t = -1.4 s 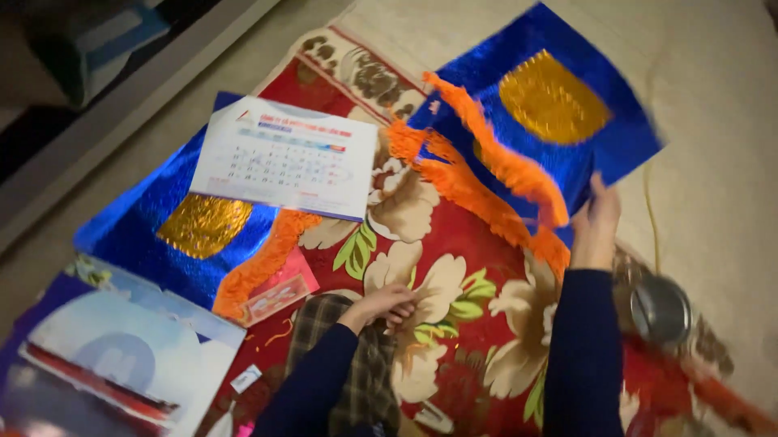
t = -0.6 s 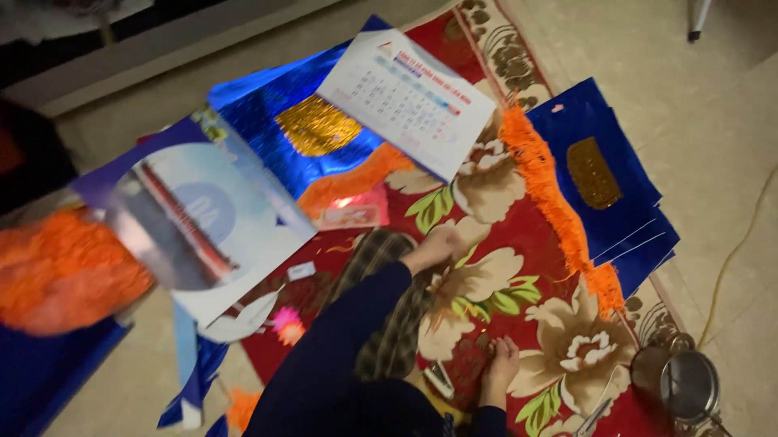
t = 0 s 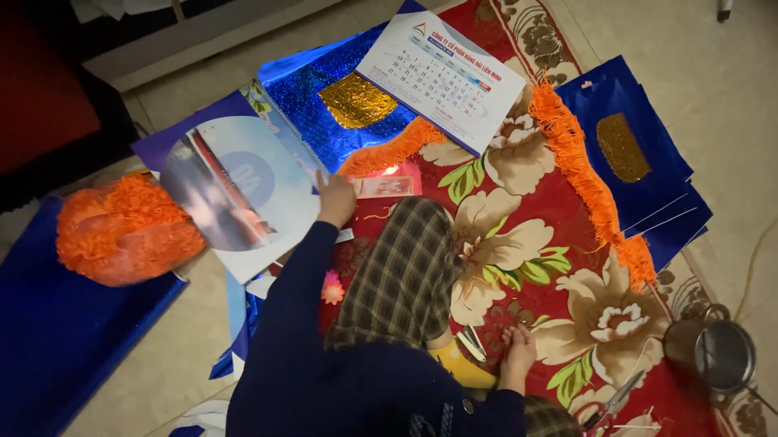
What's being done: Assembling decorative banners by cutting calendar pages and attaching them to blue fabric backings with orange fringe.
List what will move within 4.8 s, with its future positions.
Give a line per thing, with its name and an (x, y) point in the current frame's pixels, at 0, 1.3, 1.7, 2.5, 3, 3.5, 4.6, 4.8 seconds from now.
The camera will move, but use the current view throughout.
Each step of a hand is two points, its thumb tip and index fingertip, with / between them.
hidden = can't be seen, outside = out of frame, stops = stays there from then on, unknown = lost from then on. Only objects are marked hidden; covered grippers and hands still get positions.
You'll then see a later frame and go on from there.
blue foil banner with white back and orange fringe: (355, 107) (434, 88) (505, 215) (557, 292) (516, 295) (526, 293) (531, 288) (542, 292)
white calendar page: (440, 79) (440, 79) (440, 79) (440, 79) (440, 79) (467, 65) (568, 93) (765, 196)
left hand: (350, 189)/(347, 188) (500, 179)/(511, 177) (564, 325)/(562, 319) (465, 255)/(457, 245) (454, 257)/(448, 251) (460, 154)/(463, 149) (511, 146)/(523, 142) (571, 199)/(577, 200)
right hand: (518, 329)/(520, 322) (465, 250)/(517, 224) (543, 294)/(548, 280) (556, 288)/(573, 275) (470, 332)/(487, 321) (466, 328)/(485, 317) (466, 318)/(488, 311) (491, 283)/(490, 283)

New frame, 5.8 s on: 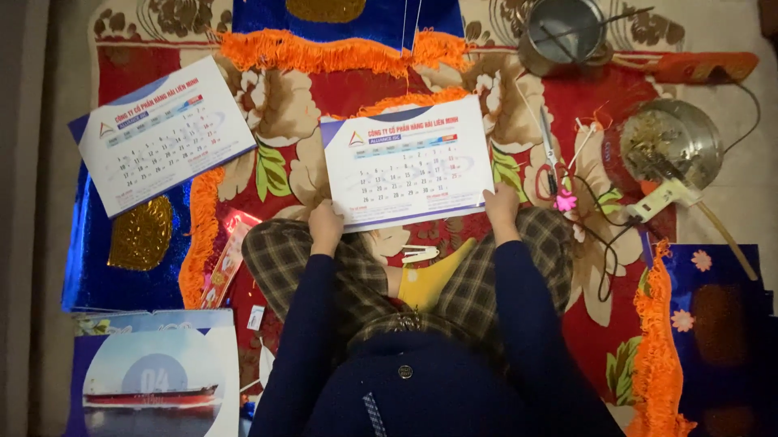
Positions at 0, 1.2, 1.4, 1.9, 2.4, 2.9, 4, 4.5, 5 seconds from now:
blue foil banner with white back and orange fringe: (405, 158) (408, 148) (405, 147) (409, 153) (413, 168) (394, 115) (341, 143) (369, 145) (370, 146)
white calendar page: (407, 164) (408, 150) (406, 149) (410, 158) (413, 175) (390, 112) (350, 142) (378, 143) (378, 145)
small white stapler: (419, 254) (419, 254) (419, 254) (419, 254) (419, 254) (419, 254) (395, 243) (442, 226) (407, 234)
left hand: (339, 215)/(329, 203) (340, 210)/(330, 196) (339, 211)/(328, 196) (339, 194)/(329, 190) (347, 202)/(337, 197) (347, 194)/(339, 188) (367, 218)/(359, 222) (366, 222)/(363, 230) (368, 221)/(366, 231)
right hand: (483, 191)/(491, 187) (488, 189)/(493, 181) (490, 189)/(492, 184) (492, 190)/(497, 181) (488, 200)/(500, 195) (485, 96)/(497, 74) (392, 218)/(393, 228) (438, 201)/(441, 211) (400, 210)/(401, 221)

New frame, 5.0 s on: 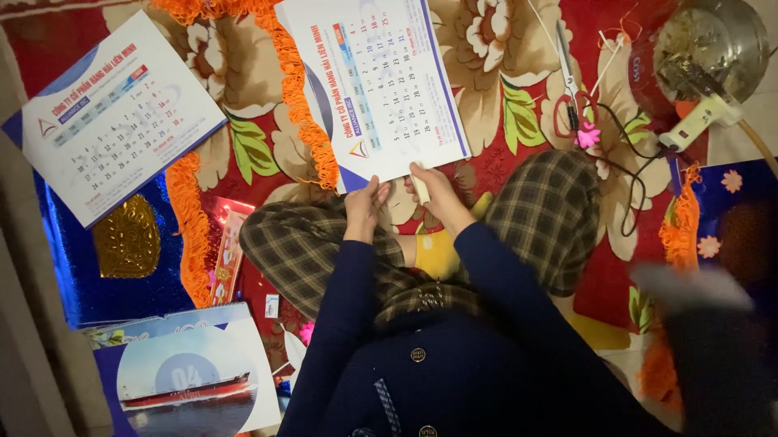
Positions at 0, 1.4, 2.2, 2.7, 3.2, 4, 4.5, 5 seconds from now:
blue foil banner with white back and orange fringe: (365, 87) (372, 87) (385, 83) (416, 55) (373, 77) (377, 83) (384, 86) (390, 87)
white calendar page: (374, 87) (382, 84) (388, 77) hidden hidden hidden hidden hidden
small white stapler: (419, 187) (381, 200) (420, 217) (420, 217) (401, 214) (425, 175) (432, 178) (433, 189)
left hand: (375, 175)/(375, 185) (362, 175)/(356, 176) (367, 188)/(313, 143) (367, 172)/(363, 171) (361, 166)/(353, 161) stops
right hand: (409, 161)/(411, 171) (365, 175)/(369, 188) (424, 124)/(405, 121) outside (404, 223)/(395, 194) (421, 156)/(421, 167) (418, 182)/(425, 182) (426, 208)/(435, 186)

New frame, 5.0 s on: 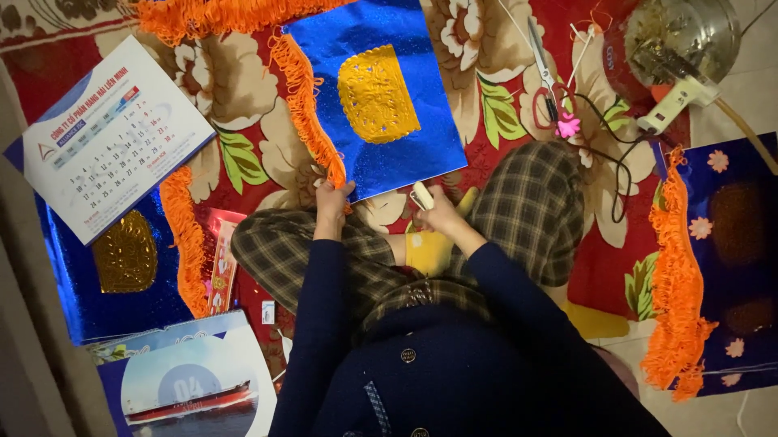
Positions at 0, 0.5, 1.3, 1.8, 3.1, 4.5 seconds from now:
blue foil banner with white back and orange fringe: (374, 97) (376, 97) (377, 99) (380, 101) (377, 103) (388, 88)
small white stapler: (422, 195) (407, 204) (454, 182) (461, 182) (420, 209) (541, 92)
left hand: (350, 182)/(346, 177) (352, 182)/(348, 176) (350, 182)/(346, 177) (351, 183)/(347, 178) (359, 184)/(347, 180) (384, 36)/(368, 1)
right hand: (418, 214)/(425, 192) (399, 188)/(397, 195) (448, 160)/(451, 173) (453, 161)/(458, 172) (409, 207)/(417, 209) (397, 55)/(400, 21)

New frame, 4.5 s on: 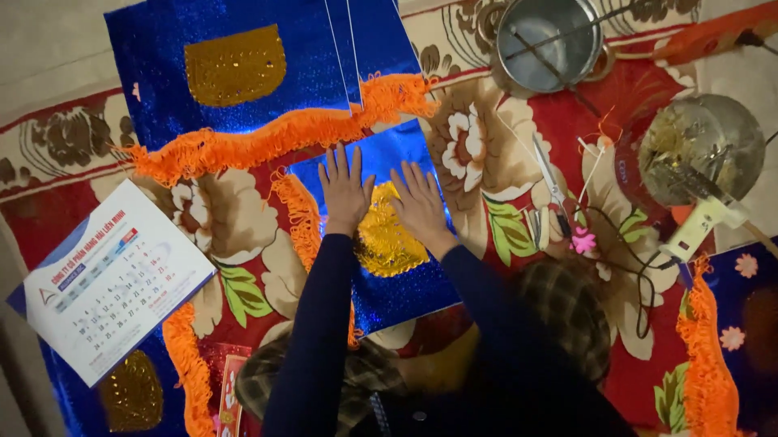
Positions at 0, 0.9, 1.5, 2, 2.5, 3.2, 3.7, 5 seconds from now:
blue foil banner with white back and orange fringe: (383, 228) (381, 221) (387, 244) (384, 227) (386, 220) (386, 235) (381, 235) (391, 241)
small white stapler: (539, 227) (539, 227) (539, 227) (539, 227) (539, 227) (528, 235) (441, 360) (438, 338)
left hand: (375, 175)/(357, 145) (394, 234)/(384, 208) (413, 321)/(394, 280) (361, 290)/(333, 284) (375, 289)/(358, 273) (375, 310)/(359, 296) (375, 308)/(362, 300) (380, 322)/(375, 310)
right hand: (390, 196)/(391, 167) (402, 214)/(401, 185) (393, 320)/(398, 287) (409, 302)/(408, 275) (413, 295)/(408, 264) (514, 237)/(536, 225) (437, 331)/(432, 346) (423, 316)/(427, 322)

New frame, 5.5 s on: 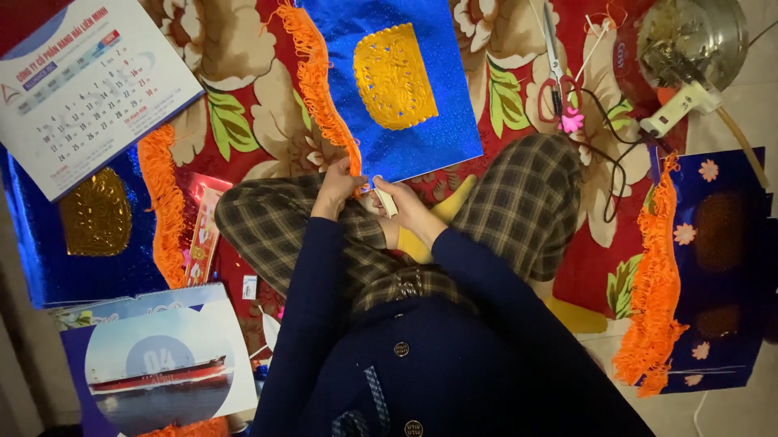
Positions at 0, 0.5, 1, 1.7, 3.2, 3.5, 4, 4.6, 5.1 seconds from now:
blue foil banner with white back and orange fringe: (391, 80) (391, 77) (382, 89) (403, 96) outside stops
blue foil banner with gold emblem and orange fringe: (96, 214) (96, 214) (96, 214) (96, 214) (96, 214) (96, 214) (96, 214) (79, 199) outside
left hand: (366, 178)/(362, 164) (368, 174)/(367, 161) (362, 178)/(362, 147) (338, 138)/(340, 138) (184, 83)/(179, 86) (185, 236)/(173, 237) (163, 254)/(144, 262) (144, 257)/(148, 250) (92, 166)/(68, 169)
right hand: (372, 176)/(374, 189) (376, 175)/(381, 193) (402, 156)/(389, 155) (443, 155)/(436, 143) (411, 123)/(415, 117) (412, 115)/(418, 110) (408, 119)/(409, 115) (407, 117)/(406, 108) (272, 159)/(252, 102)

